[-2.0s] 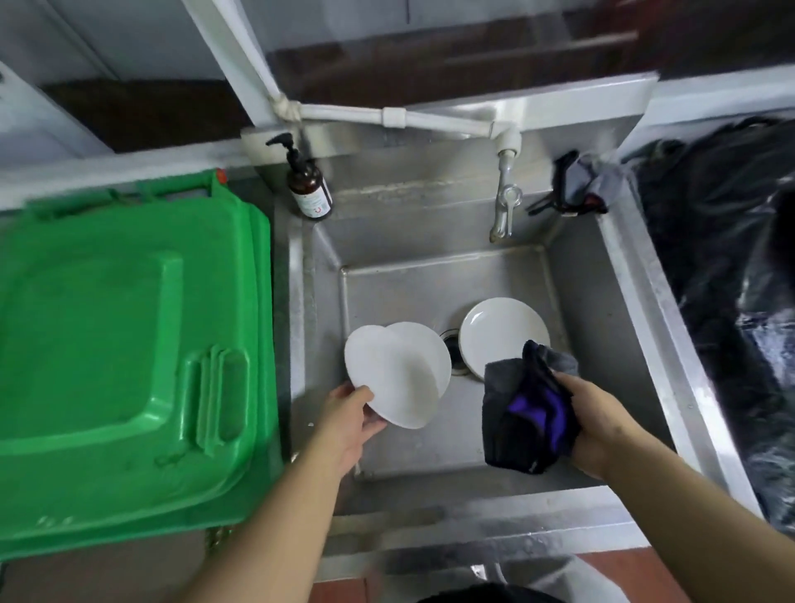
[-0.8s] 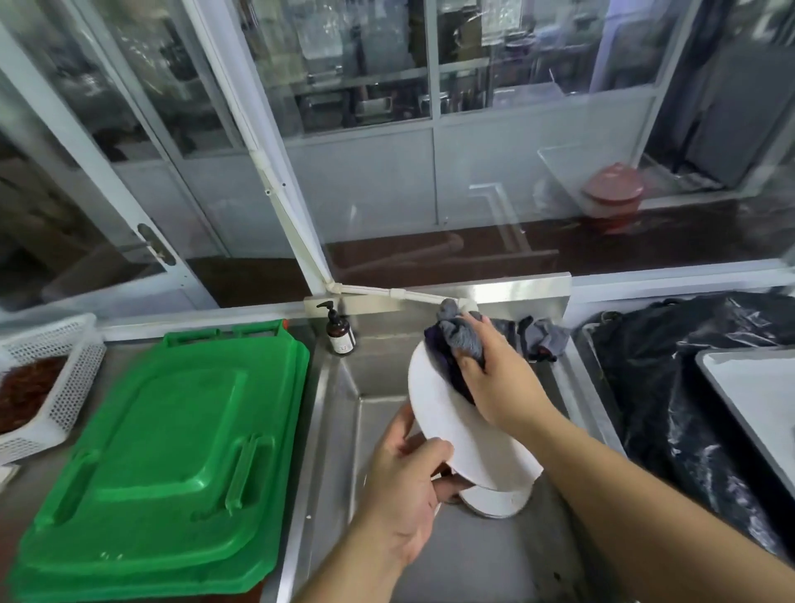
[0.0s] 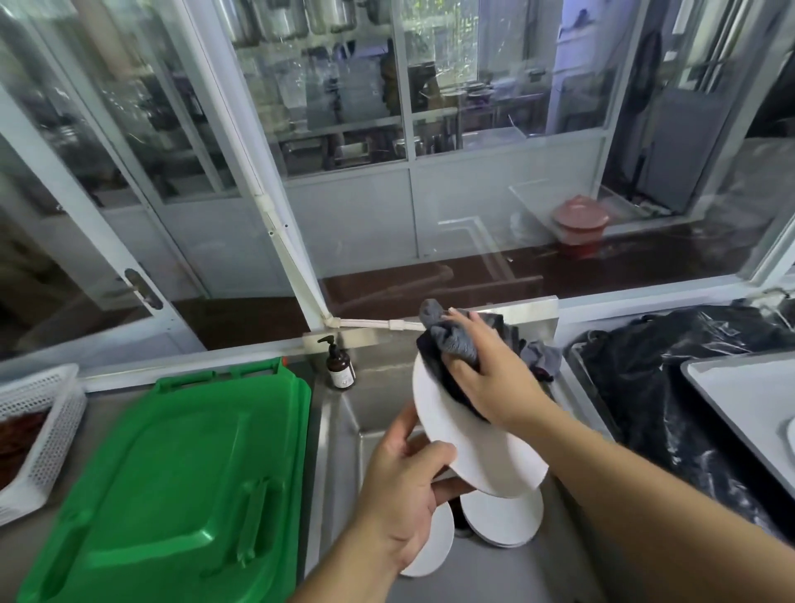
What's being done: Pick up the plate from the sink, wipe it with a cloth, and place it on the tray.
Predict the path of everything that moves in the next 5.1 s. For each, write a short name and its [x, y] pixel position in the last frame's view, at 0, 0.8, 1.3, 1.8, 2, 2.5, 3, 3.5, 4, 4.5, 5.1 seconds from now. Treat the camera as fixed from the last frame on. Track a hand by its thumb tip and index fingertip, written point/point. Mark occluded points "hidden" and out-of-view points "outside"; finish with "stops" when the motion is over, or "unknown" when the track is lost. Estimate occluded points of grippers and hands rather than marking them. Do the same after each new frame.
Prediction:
white round plate: [477, 425] [463, 401] [449, 376] [451, 396] [453, 391] [457, 402] [452, 383] [467, 402] [459, 375] [471, 393] [462, 388]
dark grey and purple cloth: [452, 348] [521, 386] [503, 409] [512, 386] [514, 402] [524, 400] [505, 414] [533, 394] [511, 406] [535, 387] [516, 424]
left hand: [456, 455]/[453, 405] [417, 385]/[420, 390] [416, 392]/[426, 405] [389, 366]/[402, 386] [391, 376]/[403, 409] [400, 386]/[403, 389] [393, 384]/[403, 408] [416, 379]/[419, 380] [400, 382]/[413, 397] [421, 375]/[417, 381] [438, 406]/[443, 416]
right hand: [448, 358]/[440, 314] [500, 356]/[505, 358] [493, 380]/[493, 380] [496, 356]/[500, 357] [503, 371]/[503, 370] [509, 368]/[514, 369] [502, 384]/[501, 383] [517, 365]/[521, 365] [513, 374]/[510, 375] [520, 356]/[523, 361] [508, 394]/[511, 397]

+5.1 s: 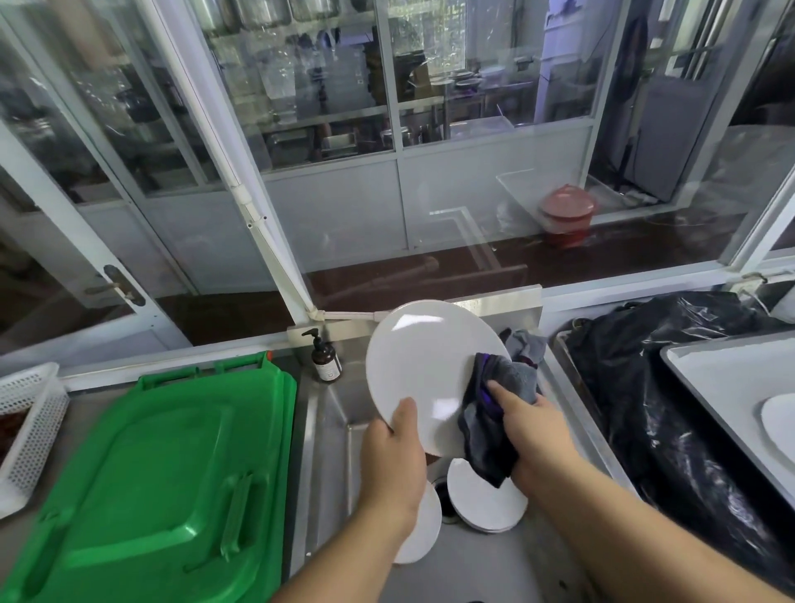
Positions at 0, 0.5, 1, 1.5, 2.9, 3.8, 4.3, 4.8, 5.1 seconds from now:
white round plate: [440, 378] [446, 371] [452, 395] [461, 384] [436, 402] [424, 384] [425, 395] [419, 372] [422, 371]
dark grey and purple cloth: [494, 413] [497, 388] [475, 375] [493, 374] [512, 408] [506, 388] [506, 389] [496, 384] [487, 398]
left hand: [413, 396]/[420, 406] [428, 413]/[435, 384] [465, 445]/[456, 384] [441, 439]/[446, 355] [391, 400]/[401, 387] [381, 366]/[384, 352] [382, 375]/[390, 365] [383, 358]/[381, 350] [397, 375]/[399, 372]
right hand: [486, 383]/[489, 386] [488, 365]/[499, 357] [472, 345]/[462, 340] [467, 338]/[454, 351] [487, 382]/[470, 399] [481, 353]/[461, 365] [483, 359]/[467, 372] [476, 347]/[455, 361] [477, 357]/[465, 365]

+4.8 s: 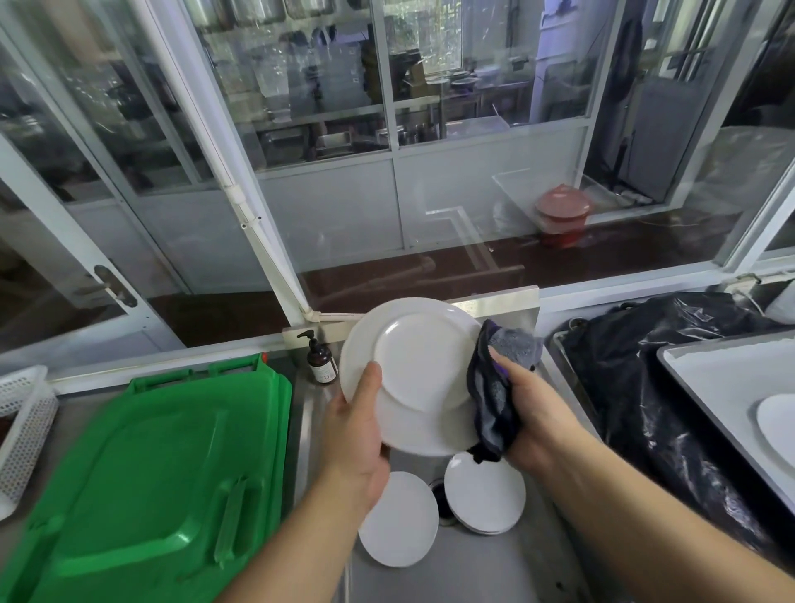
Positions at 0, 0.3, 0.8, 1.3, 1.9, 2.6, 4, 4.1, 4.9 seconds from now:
white round plate: [417, 377] [421, 376] [421, 378] [424, 376] [417, 367] [413, 371] [407, 358] [408, 362] [448, 379]
dark grey and purple cloth: [496, 388] [486, 403] [497, 377] [494, 390] [474, 396] [485, 383] [445, 383] [436, 387] [478, 380]
left hand: [381, 363]/[379, 355] [395, 380]/[397, 376] [372, 357]/[384, 350] [376, 382]/[391, 369] [380, 374]/[390, 360] [362, 356]/[377, 347] [410, 373]/[419, 402] [415, 374]/[427, 394] [448, 427]/[424, 451]
right hand: [476, 351]/[454, 365] [476, 361]/[464, 368] [479, 338]/[463, 349] [485, 349]/[471, 356] [472, 351]/[454, 363] [470, 340]/[458, 352] [437, 369]/[433, 336] [432, 391]/[421, 335] [471, 354]/[456, 361]

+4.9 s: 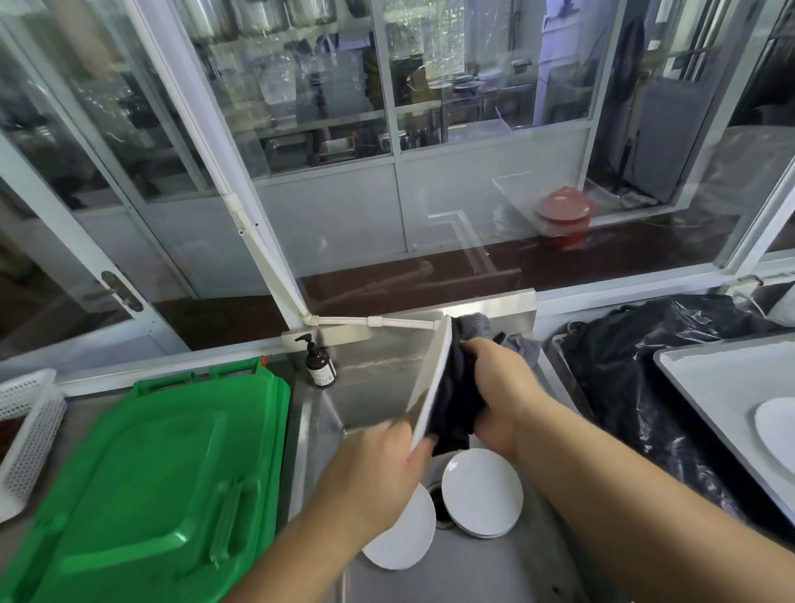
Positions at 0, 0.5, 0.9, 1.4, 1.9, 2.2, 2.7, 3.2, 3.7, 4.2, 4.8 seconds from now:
white round plate: [431, 383] [438, 402] [451, 425] [469, 471] outside outside outside outside outside outside outside
dark grey and purple cloth: [462, 383] [499, 448] [527, 464] [564, 555] outside outside hidden hidden outside outside outside
left hand: [430, 430]/[406, 453] [438, 468]/[448, 424] [385, 417]/[383, 397] [400, 437]/[420, 432] [534, 528]/[558, 527] outside outside outside outside outside [794, 447]/outside
right hand: [455, 358]/[440, 364] [479, 389]/[469, 384] [503, 424]/[494, 415] [539, 497]/[549, 500] outside outside unknown

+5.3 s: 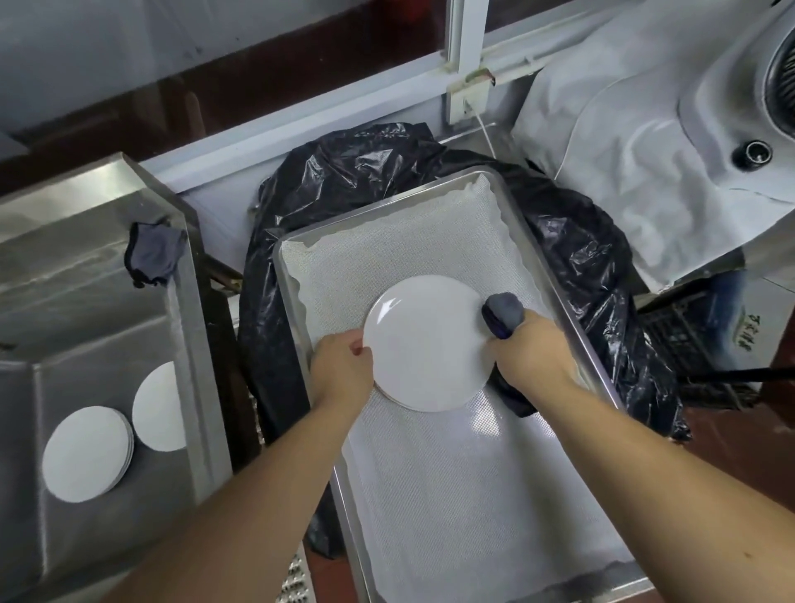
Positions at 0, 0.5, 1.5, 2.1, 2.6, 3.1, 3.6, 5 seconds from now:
white round plate: [430, 342] [430, 321] stops
dark grey and purple cloth: [506, 351] [526, 370] outside outside outside [1, 533] [43, 522] [139, 479]
left hand: [359, 355]/[379, 342] [356, 381]/[358, 360] outside outside outside outside outside [71, 495]/[73, 497]
right hand: [507, 345]/[508, 333] [510, 352]/[524, 357] outside outside outside [2, 535]/[1, 532] [44, 528]/[51, 512] [134, 476]/[144, 472]

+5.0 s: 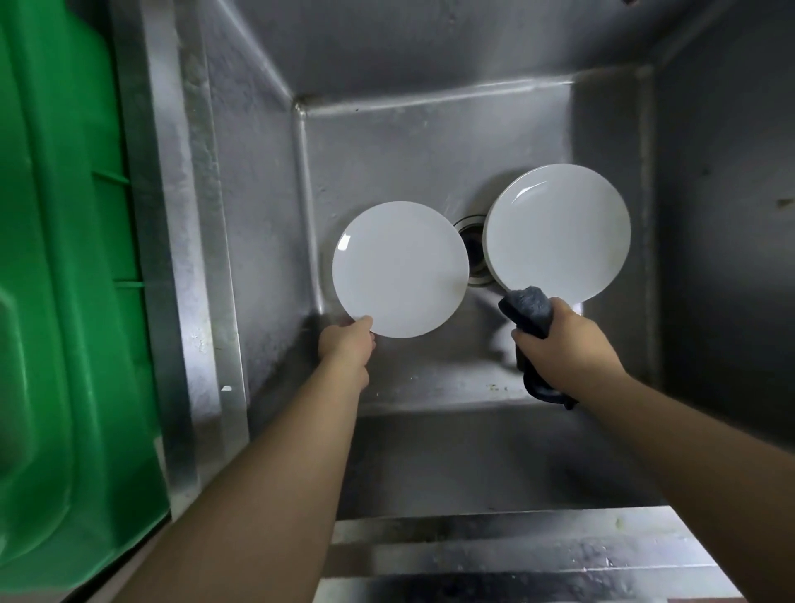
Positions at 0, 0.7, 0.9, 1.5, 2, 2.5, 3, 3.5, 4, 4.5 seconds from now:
dark grey and purple cloth: [532, 336] [579, 386] [598, 402] hidden hidden hidden hidden hidden hidden hidden
white round plate: [400, 269] [371, 295] [368, 317] hidden hidden hidden hidden hidden hidden hidden
left hand: [367, 322]/[367, 324] [359, 327]/[356, 300] [350, 357]/[346, 318] unknown
right hand: [521, 329]/[540, 328] [565, 357]/[576, 331] [604, 356]/[593, 334] unknown

